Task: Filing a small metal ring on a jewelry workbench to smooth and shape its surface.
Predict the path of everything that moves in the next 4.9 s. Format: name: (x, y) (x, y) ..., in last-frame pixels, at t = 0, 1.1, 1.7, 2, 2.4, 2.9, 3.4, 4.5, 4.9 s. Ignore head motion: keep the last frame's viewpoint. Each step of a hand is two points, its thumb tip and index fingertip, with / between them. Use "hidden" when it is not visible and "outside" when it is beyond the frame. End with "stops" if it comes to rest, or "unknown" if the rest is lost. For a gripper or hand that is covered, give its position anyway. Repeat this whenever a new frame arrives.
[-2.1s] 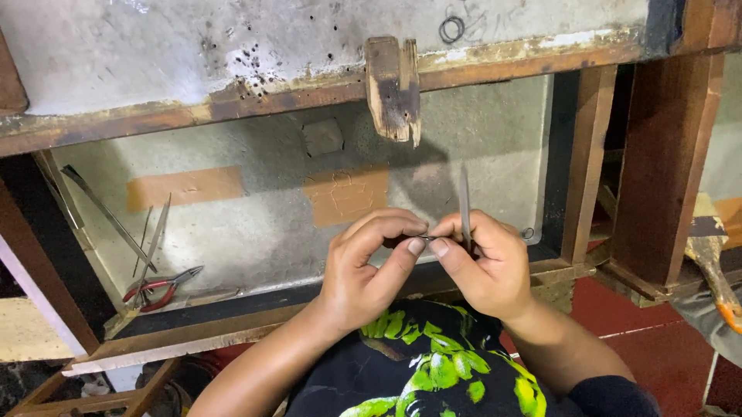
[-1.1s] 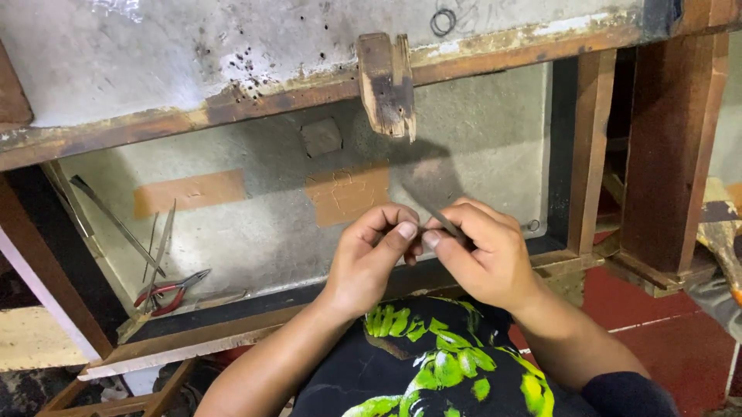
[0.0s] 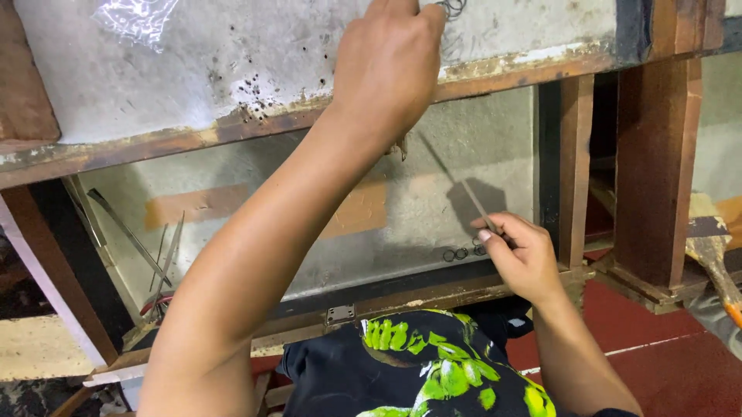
slim metal hand file: (478, 205) (461, 219) (461, 247) (468, 268) (471, 236) (451, 224) (449, 189) (441, 176) (455, 172)
small dark metal ring: (442, 12) (425, 249) (422, 270) (423, 274) (424, 266) (426, 270) (412, 215) (402, 158) (401, 162)
left hand: (408, 53)/(414, 51) (413, 253)/(423, 240) (410, 271)/(415, 270) (409, 274)/(415, 271) (420, 286)/(409, 265) (423, 288)/(412, 256) (404, 212)/(413, 209) (404, 160)/(412, 169) (406, 159)/(419, 174)
right hand: (485, 232)/(475, 227) (432, 256)/(438, 255) (422, 278)/(438, 275) (424, 290)/(435, 279) (437, 262)/(438, 257) (434, 260)/(432, 265) (449, 218)/(429, 212) (460, 207)/(457, 183) (466, 203)/(467, 178)

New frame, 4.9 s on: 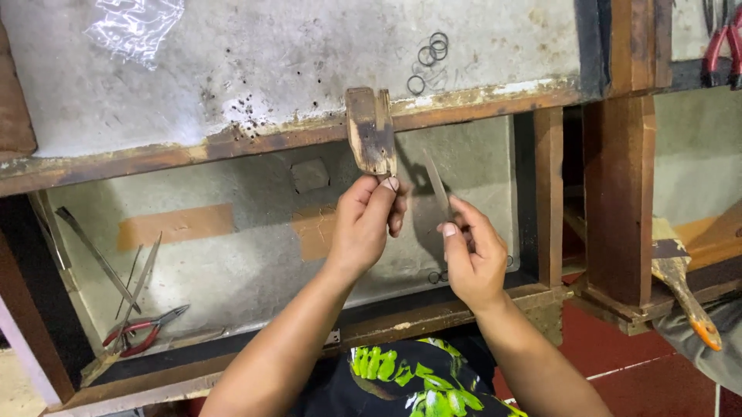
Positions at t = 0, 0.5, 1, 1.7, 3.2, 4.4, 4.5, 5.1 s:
slim metal hand file: (441, 195) (430, 193) (422, 199) (428, 196) (406, 188) (402, 182) (403, 181) (413, 192)
left hand: (394, 181)/(407, 196) (393, 181)/(407, 196) (391, 183)/(403, 196) (394, 186)/(408, 201) (392, 190)/(402, 202) (390, 188)/(393, 201) (395, 188)/(399, 202) (393, 187)/(392, 192)
right hand: (452, 224)/(452, 200) (443, 225)/(444, 202) (439, 228)/(439, 207) (446, 228)/(442, 212) (433, 214)/(424, 200) (427, 209)/(418, 193) (427, 209)/(419, 191) (436, 225)/(430, 202)

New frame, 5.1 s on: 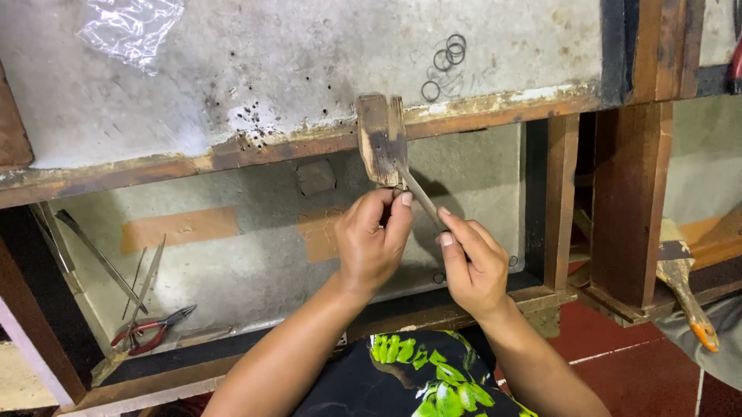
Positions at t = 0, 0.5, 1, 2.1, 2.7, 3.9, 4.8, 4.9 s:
slim metal hand file: (423, 200) (424, 201) (432, 200) (424, 148) (416, 132) (428, 211) (419, 199) (418, 197)
right hand: (446, 234)/(441, 211) (449, 232)/(441, 210) (451, 232)/(447, 209) (417, 199)/(408, 189) (413, 188)/(405, 186) (452, 248)/(445, 224) (442, 235)/(433, 212) (442, 235)/(434, 211)

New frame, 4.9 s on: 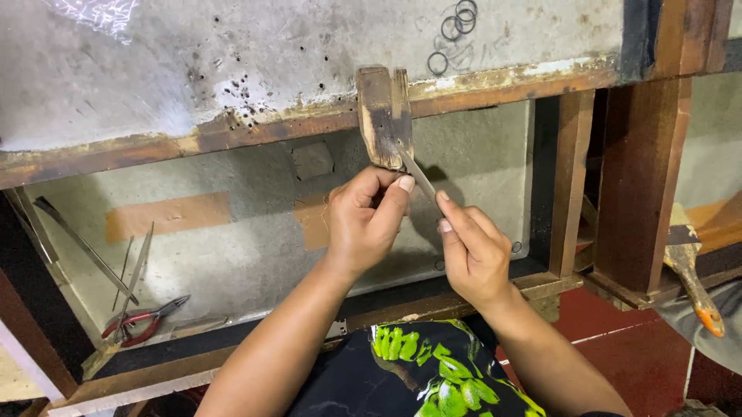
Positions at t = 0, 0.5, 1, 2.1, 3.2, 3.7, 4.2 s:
slim metal hand file: (422, 182) (422, 183) (434, 183) (428, 119) (432, 128) (433, 116) (417, 172)
left hand: (404, 179)/(405, 199) (394, 176)/(410, 200) (398, 190)/(411, 204) (391, 179)/(405, 197) (388, 173)/(410, 190) (399, 177)/(409, 196) (398, 178)/(401, 189)
right hand: (447, 221)/(439, 197) (447, 220)/(440, 195) (455, 219)/(452, 192) (416, 173)/(406, 174) (419, 180)/(412, 171) (407, 174)/(404, 162) (448, 213)/(434, 185)

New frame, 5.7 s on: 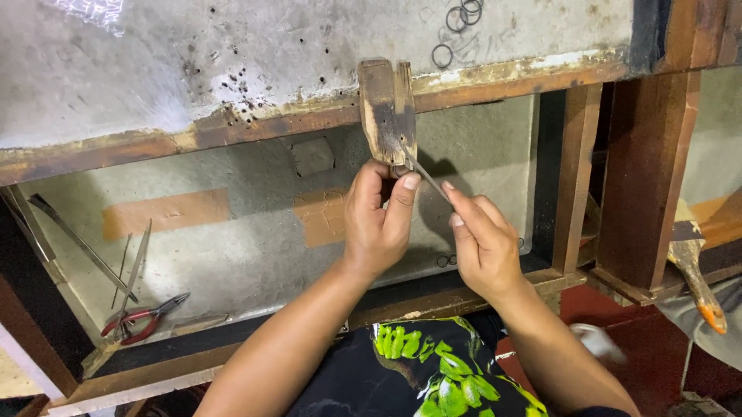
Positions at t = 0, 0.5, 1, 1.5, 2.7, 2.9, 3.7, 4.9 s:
slim metal hand file: (431, 182) (422, 169) (434, 184) (425, 170) (403, 147) (429, 179) (415, 161) (439, 192)
right hand: (458, 214)/(442, 185) (451, 204)/(434, 175) (462, 218)/(448, 193) (452, 201)/(435, 175) (437, 192)/(423, 163) (451, 216)/(439, 191) (446, 210)/(431, 178) (466, 231)/(455, 209)

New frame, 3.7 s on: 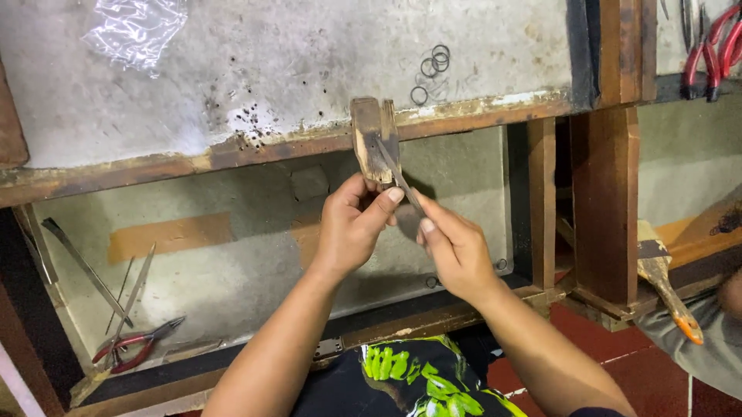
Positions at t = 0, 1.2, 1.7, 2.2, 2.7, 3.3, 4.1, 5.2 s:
slim metal hand file: (400, 181) (423, 210) (420, 203) (389, 168) (404, 185) (412, 194) stops
right hand: (429, 224)/(414, 195) (448, 245)/(437, 224) (446, 236)/(434, 214) (423, 207)/(409, 184) (435, 222)/(424, 198) (441, 231)/(429, 207) stops

